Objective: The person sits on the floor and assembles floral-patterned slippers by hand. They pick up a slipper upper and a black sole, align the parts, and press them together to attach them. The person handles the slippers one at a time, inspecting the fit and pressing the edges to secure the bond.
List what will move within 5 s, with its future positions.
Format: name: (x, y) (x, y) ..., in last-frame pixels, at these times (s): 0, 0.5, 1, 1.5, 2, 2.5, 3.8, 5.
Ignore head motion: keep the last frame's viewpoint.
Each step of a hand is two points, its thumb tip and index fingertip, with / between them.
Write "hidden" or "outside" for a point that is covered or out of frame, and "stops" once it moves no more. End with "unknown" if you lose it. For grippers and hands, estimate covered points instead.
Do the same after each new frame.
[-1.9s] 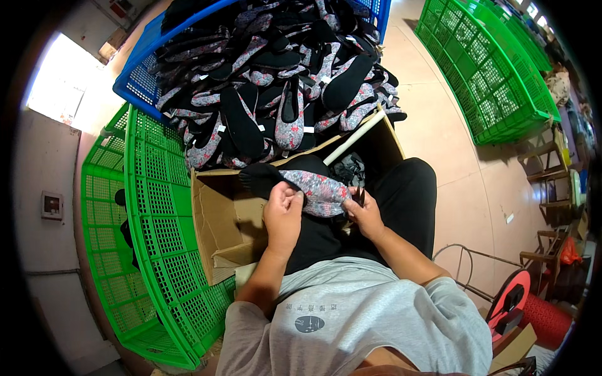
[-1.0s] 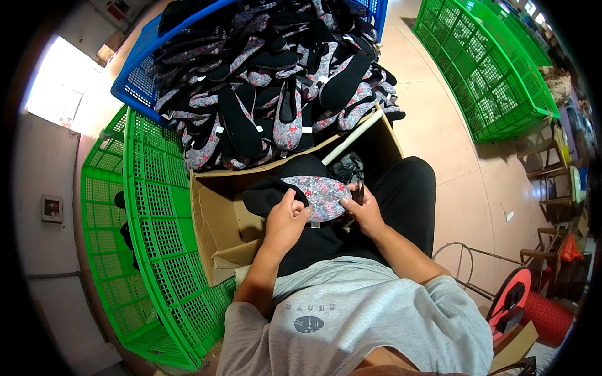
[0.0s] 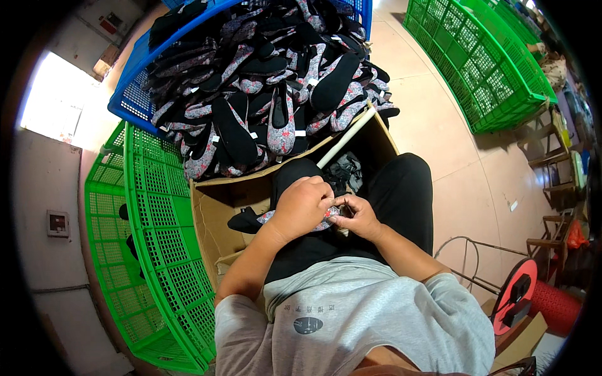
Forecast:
floral slipper with black sole: (271, 219) (310, 225) (310, 225) (305, 225) (305, 225) (300, 221) (310, 180) (314, 180)
small black thread snips: (344, 211) (343, 209) (339, 200) (340, 202) (340, 202) (344, 207) (357, 216) (356, 217)
left hand: (329, 199)/(327, 199) (326, 193)/(323, 195) (327, 193)/(323, 195) (329, 195)/(326, 196) (327, 192)/(325, 194) (311, 171)/(314, 164) (304, 191)/(309, 171) (310, 185)/(317, 170)
right hand: (330, 222)/(332, 207) (333, 219)/(329, 203) (345, 202)/(336, 192) (341, 210)/(335, 200) (341, 209)/(336, 202) (335, 222)/(332, 206) (351, 188)/(346, 192) (352, 184)/(340, 189)

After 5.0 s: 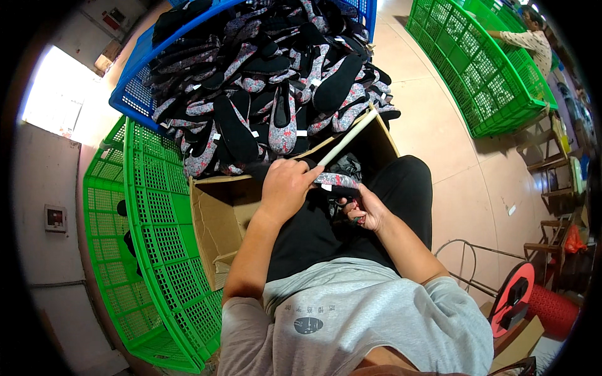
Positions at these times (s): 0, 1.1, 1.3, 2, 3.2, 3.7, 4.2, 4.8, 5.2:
floral slipper with black sole: (315, 180) (313, 186) (313, 186) (314, 186) (315, 187) (318, 189) (323, 190) (320, 198) (301, 201)
small black thread snips: (356, 218) (341, 187) (340, 186) (341, 186) (340, 190) (345, 188) (349, 188) (371, 181) (387, 176)
left hand: (311, 185)/(318, 170) (311, 199)/(307, 184) (311, 200)/(308, 185) (312, 200)/(308, 186) (312, 199)/(309, 189) (316, 204)/(313, 190) (318, 206)/(317, 193) (317, 214)/(319, 199) (319, 225)/(329, 210)
right hand: (352, 184)/(340, 190) (337, 194)/(343, 181) (336, 195)/(342, 182) (340, 193)/(342, 183) (338, 194)/(338, 186) (340, 190)/(342, 182) (339, 187)/(340, 184) (358, 173)/(350, 177) (348, 184)/(343, 196)

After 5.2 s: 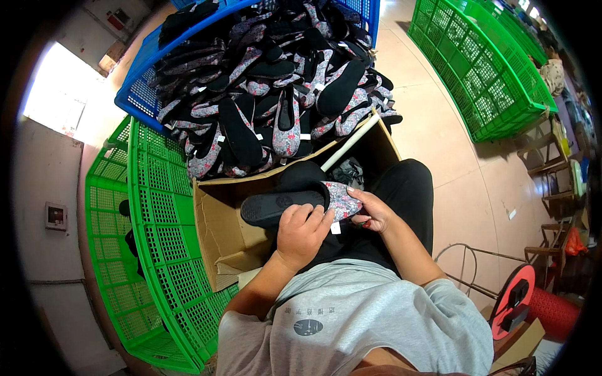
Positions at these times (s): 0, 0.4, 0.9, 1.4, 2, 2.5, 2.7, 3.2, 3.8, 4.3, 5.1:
floral slipper with black sole: (306, 202) (345, 162) (360, 189) (327, 210) (317, 211) (309, 191) (308, 189) (305, 190) stops
small black thread snips: (390, 179) (407, 173) (387, 191) (359, 197) (329, 204) (324, 170) (323, 166) (322, 171) (328, 186) stops
left hand: (323, 226)/(333, 211) (350, 197)/(346, 172) (341, 188)/(352, 191) (307, 207)/(311, 210) (301, 205)/(294, 211) (302, 198)/(294, 191) (310, 205)/(299, 199) (310, 202)/(302, 200) (292, 205)/(287, 203) (310, 204)/(305, 186) (307, 205)/(303, 191)
right hand: (351, 187)/(346, 198) (392, 169)/(388, 160) (373, 196)/(374, 180) (332, 234)/(329, 216) (317, 214)/(324, 207) (308, 180)/(309, 179) (308, 177)/(310, 176) (308, 177)/(315, 175) (313, 187)/(316, 188) (312, 192)/(315, 190) (335, 195)/(332, 180)

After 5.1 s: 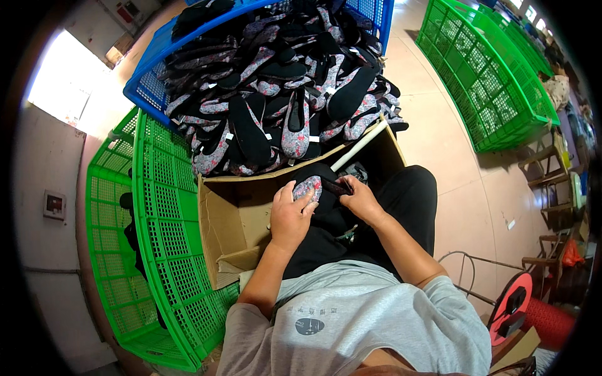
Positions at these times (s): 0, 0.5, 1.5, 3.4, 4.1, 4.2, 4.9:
floral slipper with black sole: (312, 196) (311, 195) (314, 200) (335, 224) (339, 213) (332, 216) (110, 265)
small black thread snips: (339, 186) (339, 187) (338, 202) (389, 183) (397, 180) (390, 182) (371, 192)
left hand: (315, 205)/(312, 192) (311, 201)/(309, 187) (292, 187)/(291, 184) (347, 241)/(316, 234) (300, 227)/(299, 216) (292, 227)/(293, 217) (192, 213)/(190, 203)
right hand: (342, 197)/(339, 182) (346, 200)/(339, 184) (337, 211)/(332, 199) (377, 186)/(371, 188) (391, 173)/(382, 181) (383, 176)/(373, 183) (362, 194)/(358, 197)

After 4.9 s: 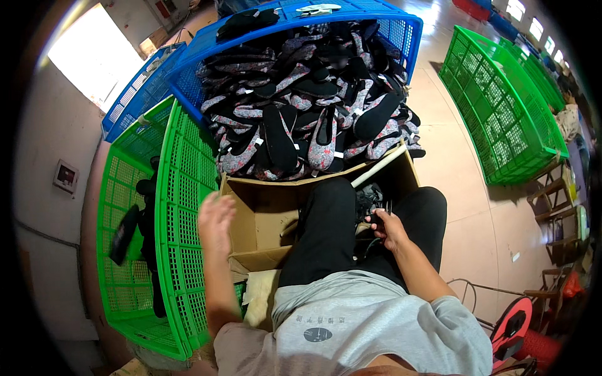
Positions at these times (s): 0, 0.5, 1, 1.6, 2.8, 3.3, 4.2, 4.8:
floral slipper with black sole: (323, 139) (323, 139) (327, 137) (334, 230) (335, 237) (330, 244) (332, 242) (337, 246)
small black thread snips: (388, 209) (387, 211) (385, 211) (382, 208) (385, 212) (390, 213) (372, 232) (367, 228)
left hand: (219, 201)/(217, 192) (319, 165)/(311, 164) (319, 157)/(315, 156) (298, 269)/(307, 237) (362, 215)/(367, 211) (366, 223)/(360, 221) (364, 210)/(363, 213) (364, 211)/(362, 214)
right hand: (378, 210)/(374, 212) (376, 215)/(372, 213) (374, 216)/(371, 213) (369, 216)/(367, 204) (367, 223)/(373, 207) (377, 212)/(381, 217) (377, 226)/(369, 230) (371, 229)/(365, 231)

